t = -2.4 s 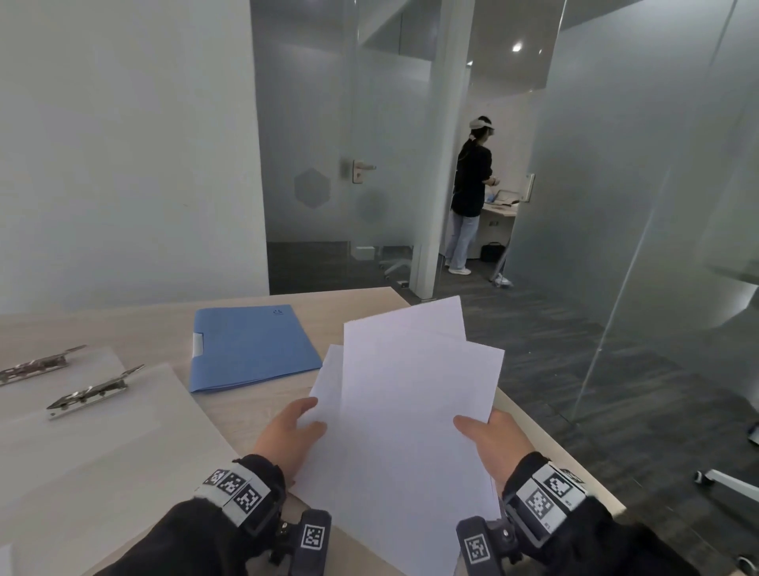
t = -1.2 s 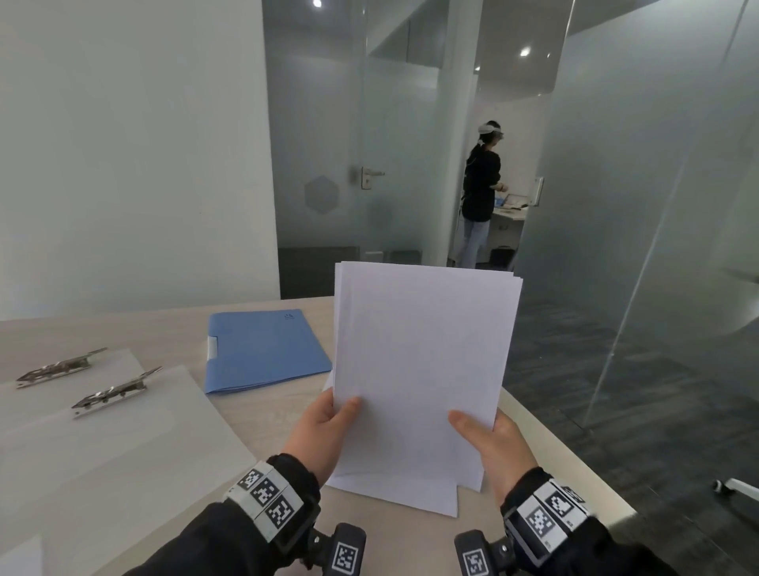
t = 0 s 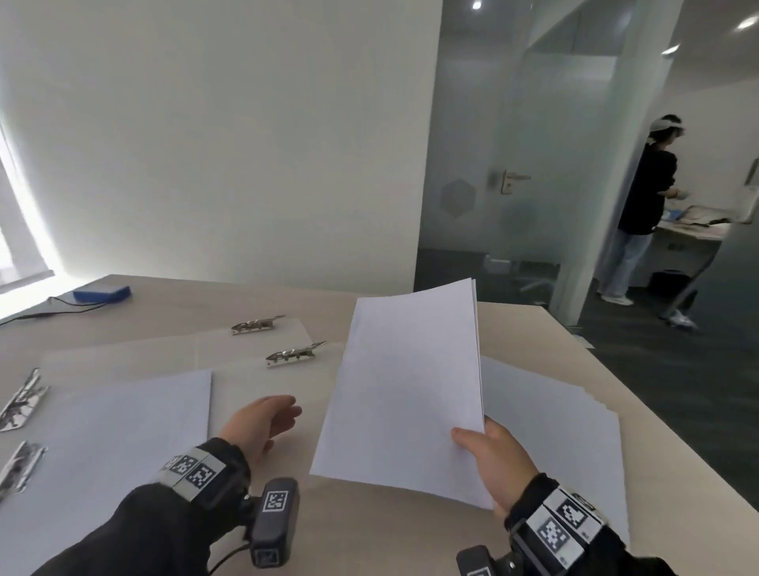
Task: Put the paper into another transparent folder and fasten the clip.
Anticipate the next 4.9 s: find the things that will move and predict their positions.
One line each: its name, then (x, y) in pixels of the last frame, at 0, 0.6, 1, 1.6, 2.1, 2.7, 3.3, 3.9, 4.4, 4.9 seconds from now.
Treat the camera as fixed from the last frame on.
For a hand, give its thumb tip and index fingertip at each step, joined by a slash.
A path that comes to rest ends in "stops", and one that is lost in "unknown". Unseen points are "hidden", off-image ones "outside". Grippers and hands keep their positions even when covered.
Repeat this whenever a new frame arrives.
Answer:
stack of white paper: (407, 392) (297, 466) (298, 472) (304, 466) (305, 465) (309, 463) (309, 463) (309, 463) (309, 463) (304, 448)
transparent folder with metal clips: (217, 416) (217, 416) (217, 416) (217, 416) (217, 416) (217, 416) (217, 416) (217, 416) (217, 416) (170, 481)
left hand: (292, 401)/(300, 405) (211, 476)/(227, 472) (218, 474)/(230, 476) (235, 419)/(238, 423) (227, 422)/(230, 419) (223, 421)/(227, 414) (221, 420)/(229, 412) (225, 420)/(229, 412) (227, 423)/(230, 419) (217, 417)/(226, 418)
right hand: (454, 434)/(440, 421) (361, 447)/(351, 452) (366, 459)/(356, 459) (365, 417)/(363, 413) (356, 383)/(354, 383) (320, 358)/(317, 353) (302, 380)/(293, 368) (306, 377)/(307, 367) (392, 410)/(385, 409) (351, 477)/(334, 463)

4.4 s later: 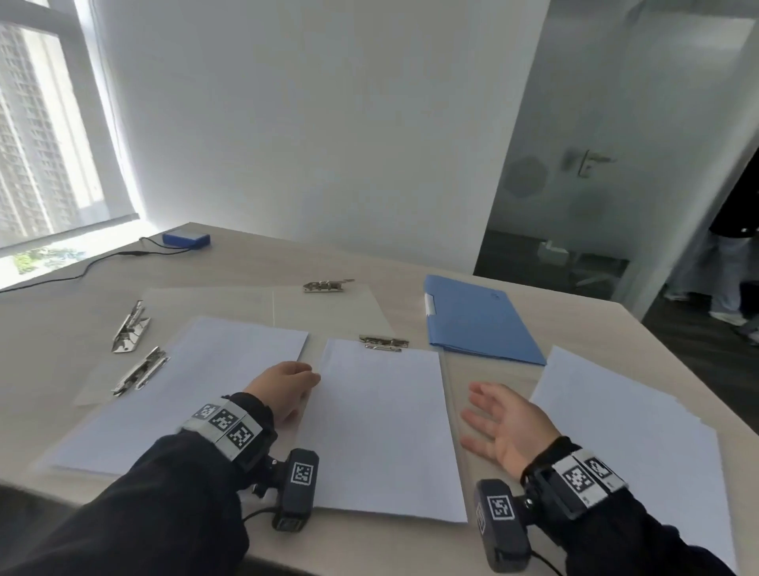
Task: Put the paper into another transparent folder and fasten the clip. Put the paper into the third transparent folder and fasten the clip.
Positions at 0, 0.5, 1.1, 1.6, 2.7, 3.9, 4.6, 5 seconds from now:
stack of white paper: (382, 425) (381, 410) (488, 349) (501, 366) hidden hidden hidden hidden
transparent folder with metal clips: (291, 422) (303, 412) (412, 341) (429, 337) (483, 327) (479, 315) stops
stack of white paper: (629, 433) (629, 433) (629, 433) (629, 433) (629, 433) (629, 433) (629, 433) (622, 460)
left hand: (316, 375)/(315, 372) (309, 368)/(316, 371) (355, 367)/(368, 402) (376, 373)/(377, 357) (446, 344)/(453, 344) (448, 379)/(463, 382) (559, 435)/(551, 402) (565, 441)/(553, 403)
right hand: (479, 388)/(467, 386) (445, 447)/(425, 431) (560, 405)/(542, 378) (569, 425)/(552, 397) (503, 359)/(490, 359) (598, 377)/(583, 376) outside/(753, 509) (755, 509)/(724, 498)

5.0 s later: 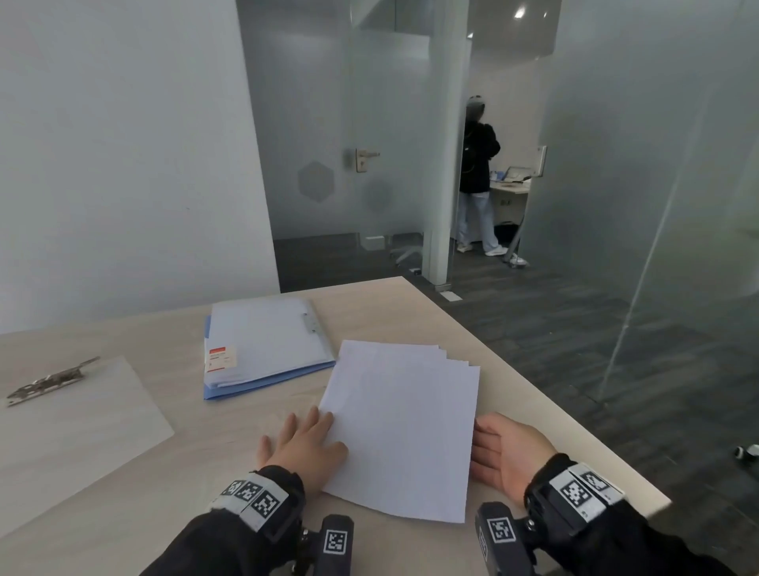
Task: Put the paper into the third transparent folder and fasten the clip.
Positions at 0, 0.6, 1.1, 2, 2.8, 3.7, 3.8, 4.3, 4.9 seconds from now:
stack of white paper: (403, 425) (409, 426) (412, 426) (409, 415) (449, 393) (441, 364) (442, 363) (358, 358) (248, 396)
transparent folder with metal clips: (65, 437) (65, 437) (65, 437) (65, 437) (65, 437) (65, 437) (65, 437) (65, 437) outside
left hand: (340, 443)/(332, 406) (346, 446)/(340, 410) (344, 447)/(335, 407) (349, 452)/(342, 411) (343, 436)/(333, 408) (361, 391)/(378, 386) (367, 398)/(383, 398) (277, 401)/(296, 398) outside
right hand: (473, 424)/(457, 426) (466, 422)/(457, 424) (463, 423)/(456, 425) (453, 395)/(451, 397) (503, 418)/(490, 408) (484, 397)/(475, 388) (483, 400)/(475, 392) (405, 398)/(393, 395) (279, 427)/(265, 426)

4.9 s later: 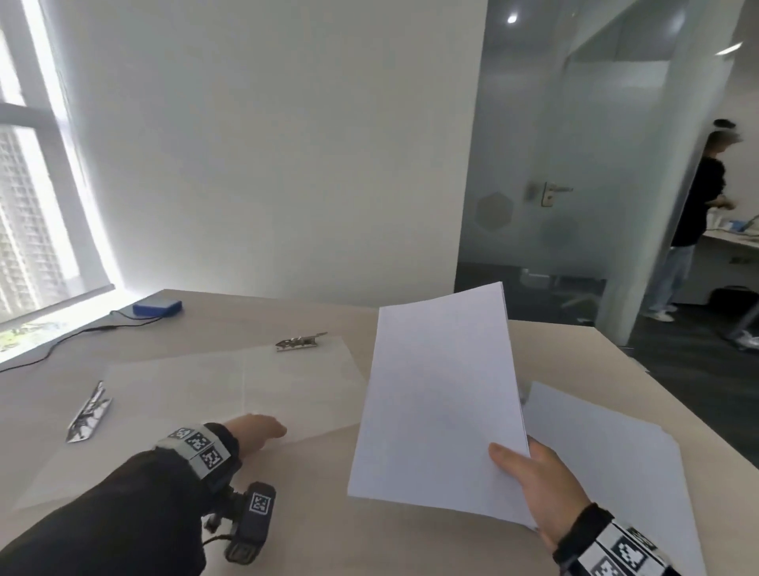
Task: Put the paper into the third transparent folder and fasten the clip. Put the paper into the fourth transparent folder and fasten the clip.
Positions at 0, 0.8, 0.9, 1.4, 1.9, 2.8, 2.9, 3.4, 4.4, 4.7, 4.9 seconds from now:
stack of white paper: (441, 404) (244, 416) (192, 435) (128, 467) (137, 479) (146, 462) (148, 464) (154, 469) (335, 429) stops
transparent folder with metal clips: (237, 401) (192, 459) (166, 479) (303, 431) stops
left hand: (268, 416)/(266, 401) (105, 486)/(119, 457) (85, 497)/(84, 469) (82, 527)/(84, 495) (70, 506)/(79, 502) (120, 405)/(128, 408) (103, 412)/(122, 416) (112, 470)/(118, 462) (171, 444)/(186, 445) (331, 439)/(344, 442) (440, 456)/(453, 451)
right hand: (493, 447)/(479, 440) (324, 437)/(317, 439) (295, 445)/(290, 451) (241, 469)/(249, 469) (269, 453)/(263, 467) (272, 455)/(261, 448) (273, 452)/(263, 447) (274, 448)/(270, 441) (256, 448)/(250, 445) (406, 447)/(397, 432) (568, 467)/(554, 449)

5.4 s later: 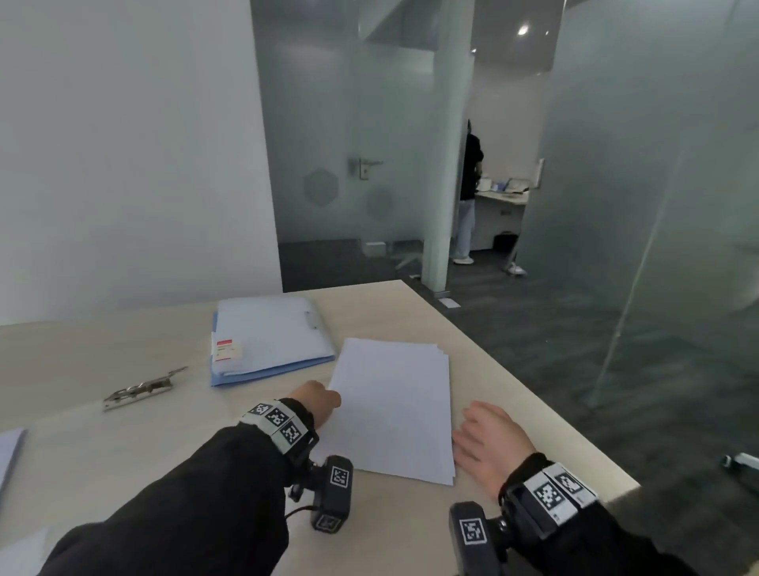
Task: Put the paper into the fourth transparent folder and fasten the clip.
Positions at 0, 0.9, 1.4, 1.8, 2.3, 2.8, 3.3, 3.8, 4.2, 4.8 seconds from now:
stack of white paper: (391, 406) (402, 414) (407, 371) (397, 339) (393, 367) (398, 370) (375, 402) (298, 410) (177, 479) (110, 546)
left hand: (334, 399)/(327, 401) (349, 400)/(342, 404) (348, 370)/(349, 361) (331, 378)/(338, 361) (334, 393)/(339, 371) (335, 407)/(342, 381) (313, 425)/(323, 428) (139, 462)/(151, 469) (70, 516)/(95, 517) outside
right hand: (463, 417)/(459, 406) (476, 420)/(473, 416) (472, 404)/(480, 387) (456, 367)/(442, 363) (452, 381)/(440, 374) (446, 395)/(434, 391) (429, 403)/(412, 403) (343, 411)/(329, 412) (233, 465)/(223, 466) (200, 476)/(192, 488)

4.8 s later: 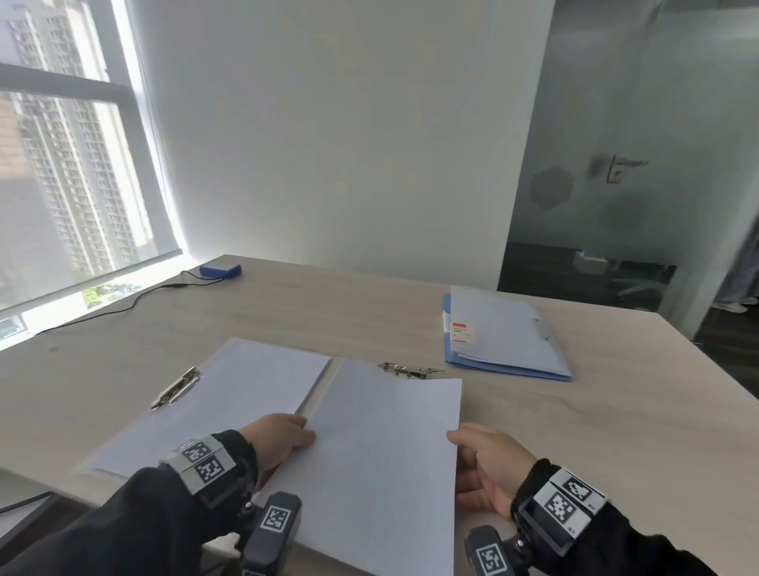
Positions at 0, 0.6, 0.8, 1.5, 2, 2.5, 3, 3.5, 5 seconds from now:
stack of white paper: (225, 398) (225, 398) (225, 398) (225, 398) (225, 398) (225, 398) (225, 398) (225, 398) (329, 319)
transparent folder with metal clips: (314, 410) (314, 410) (314, 410) (314, 410) (314, 410) (314, 410) (314, 410) (314, 410) (398, 348)
stack of white paper: (379, 457) (379, 454) (382, 453) (376, 449) (376, 449) (376, 449) (376, 449) (376, 449) (491, 368)
left hand: (322, 440)/(311, 433) (324, 398)/(325, 399) (329, 392)/(330, 392) (321, 392)/(328, 393) (321, 388)/(330, 391) (321, 388)/(329, 392) (322, 390)/(329, 394) (326, 393)/(330, 397) (335, 381)/(336, 387)
right hand: (448, 439)/(437, 445) (463, 413)/(459, 409) (453, 402)/(448, 398) (444, 364)/(443, 367) (401, 361)/(395, 350) (395, 370)/(378, 355) (386, 371)/(383, 357) (471, 403)/(459, 403) (558, 432)/(544, 408)

